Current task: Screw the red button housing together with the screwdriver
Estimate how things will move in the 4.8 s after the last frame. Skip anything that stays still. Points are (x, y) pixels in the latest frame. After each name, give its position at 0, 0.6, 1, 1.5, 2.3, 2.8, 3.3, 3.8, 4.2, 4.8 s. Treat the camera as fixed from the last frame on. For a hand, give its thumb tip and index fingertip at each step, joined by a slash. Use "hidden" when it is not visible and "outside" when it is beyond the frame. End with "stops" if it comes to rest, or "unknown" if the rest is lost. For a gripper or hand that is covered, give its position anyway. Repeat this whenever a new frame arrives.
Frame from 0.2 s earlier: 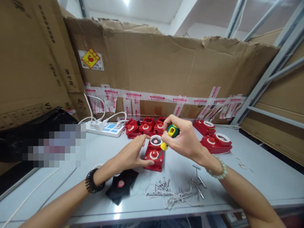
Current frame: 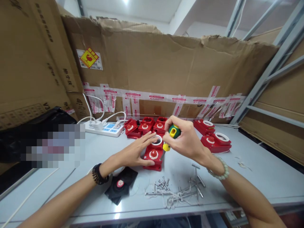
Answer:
green and yellow screwdriver: (170, 139) (173, 138) (170, 140) (163, 140) (167, 141) (167, 138) stops
right hand: (167, 134)/(168, 133) (171, 132)/(171, 131) (163, 130)/(170, 130) (155, 134)/(157, 128) (163, 135)/(165, 132) (162, 136)/(161, 130) (164, 140)/(161, 133) (170, 142)/(166, 133) (167, 136)/(162, 127) (165, 131)/(167, 128)

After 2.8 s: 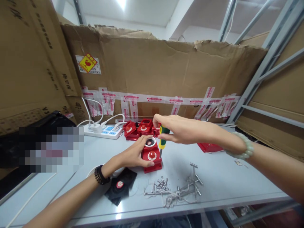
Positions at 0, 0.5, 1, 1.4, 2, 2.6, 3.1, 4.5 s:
green and yellow screwdriver: (163, 138) (164, 139) (165, 137) (164, 136) (164, 136) (165, 136) (177, 135) (166, 171)
right hand: (159, 136)/(157, 130) (160, 140)/(158, 134) (166, 141)/(162, 133) (163, 136)/(158, 127) (161, 131)/(163, 128) (164, 139)/(161, 128) (171, 132)/(168, 126) (165, 177)/(169, 180)

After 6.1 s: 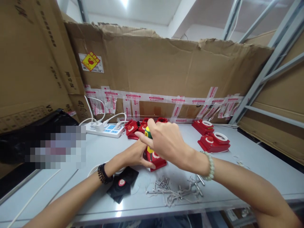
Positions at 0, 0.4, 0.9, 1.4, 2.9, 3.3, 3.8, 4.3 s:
green and yellow screwdriver: (149, 141) (154, 150) (154, 147) (153, 147) (152, 141) (153, 140) (153, 139) (155, 145)
right hand: (139, 133)/(150, 131) (148, 140)/(149, 135) (149, 139)/(154, 141) (147, 136)/(154, 138) (151, 142)/(148, 136) (149, 145)/(147, 134) (151, 142)/(152, 135) (149, 138)/(149, 131)

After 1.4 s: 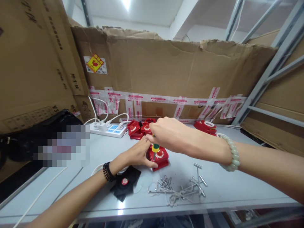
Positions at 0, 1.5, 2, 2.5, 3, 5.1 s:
green and yellow screwdriver: (156, 146) (155, 141) (156, 140) (156, 139) (157, 145) (177, 173)
right hand: (150, 136)/(157, 138) (154, 142)/(151, 136) (152, 144)/(150, 134) (154, 141)/(155, 135) (152, 138)/(152, 131) (157, 158)/(159, 155)

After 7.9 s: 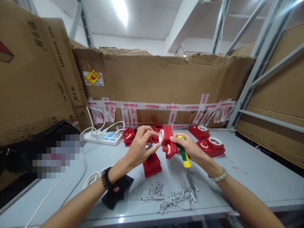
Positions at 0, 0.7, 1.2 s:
green and yellow screwdriver: (186, 158) (177, 168) hidden
red housing cover with white ring: (168, 141) (156, 147) (149, 146)
left hand: (159, 142)/(159, 135) (150, 142)/(152, 136) (140, 130)/(147, 142)
right hand: (170, 137)/(175, 144) (158, 154)/(165, 160) (158, 154)/(158, 158)

